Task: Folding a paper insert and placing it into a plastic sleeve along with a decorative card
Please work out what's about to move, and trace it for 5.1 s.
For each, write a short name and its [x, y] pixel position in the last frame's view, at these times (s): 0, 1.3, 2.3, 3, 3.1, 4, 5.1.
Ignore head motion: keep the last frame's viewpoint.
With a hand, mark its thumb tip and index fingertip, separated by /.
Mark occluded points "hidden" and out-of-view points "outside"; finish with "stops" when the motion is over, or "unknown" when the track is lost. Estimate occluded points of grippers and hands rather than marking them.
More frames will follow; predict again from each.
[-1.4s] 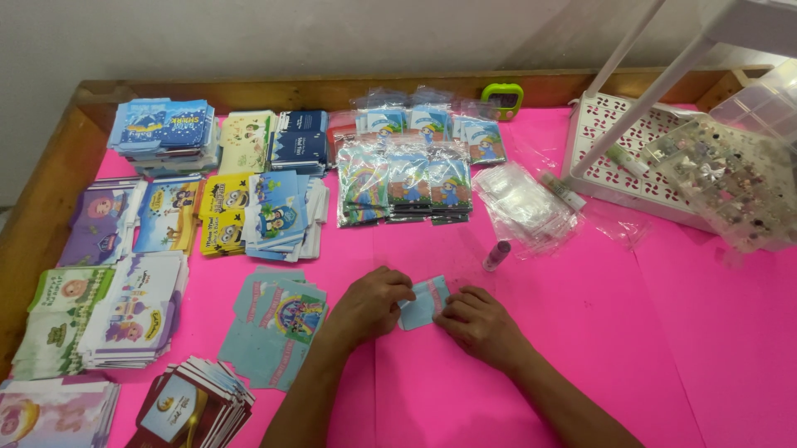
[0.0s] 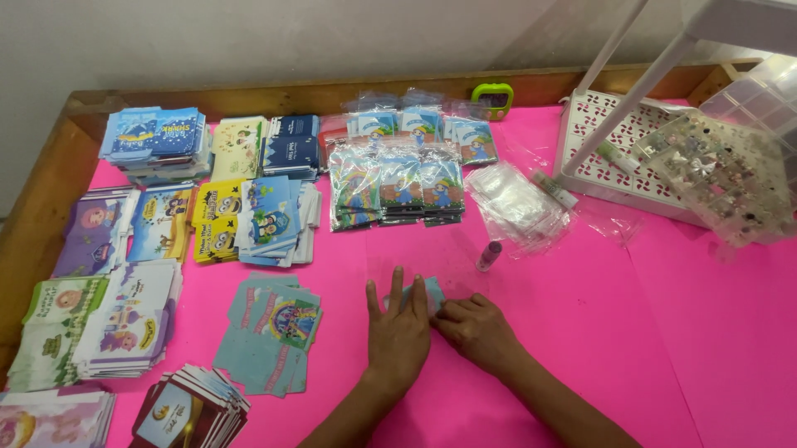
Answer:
light blue cartoon paper envelope: [417, 299] [433, 303] [423, 274] [423, 278] [423, 282] [396, 282] [421, 297]
clear plastic sleeve: hidden hidden hidden [515, 220] [477, 280] [417, 348] [440, 344]
left hand: [417, 315]/[418, 278] [417, 302]/[413, 307] [415, 286]/[425, 278] [418, 292]/[427, 285] [418, 291]/[429, 283] [343, 282]/[396, 288] [424, 313]/[420, 311]
right hand: [440, 314]/[438, 324] [450, 318]/[451, 314] [533, 216]/[532, 211] [531, 236]/[532, 233] [494, 268]/[496, 264] [450, 336]/[442, 333] [439, 332]/[443, 332]

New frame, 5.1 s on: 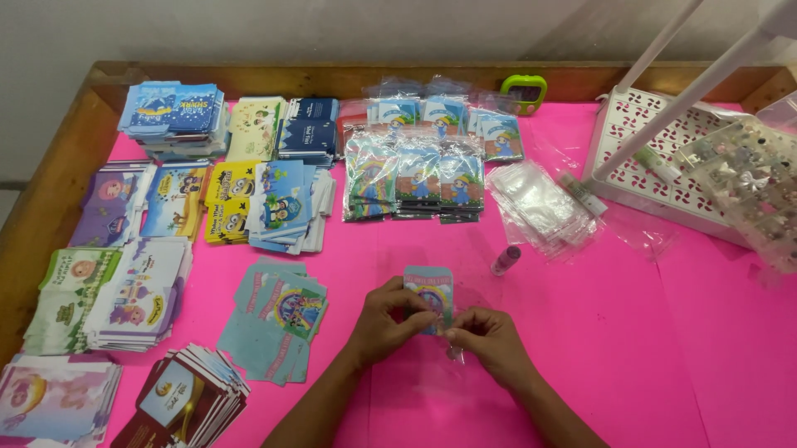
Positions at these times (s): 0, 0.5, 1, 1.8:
light blue cartoon paper envelope: [430, 297] [427, 293] [440, 301] [410, 276]
left hand: [432, 315]/[428, 312] [433, 318]/[431, 313] [452, 328]/[441, 323] [410, 287]/[378, 244]
right hand: [446, 335]/[450, 336] [459, 326]/[446, 308] [456, 327]/[437, 302] [443, 333]/[447, 335]

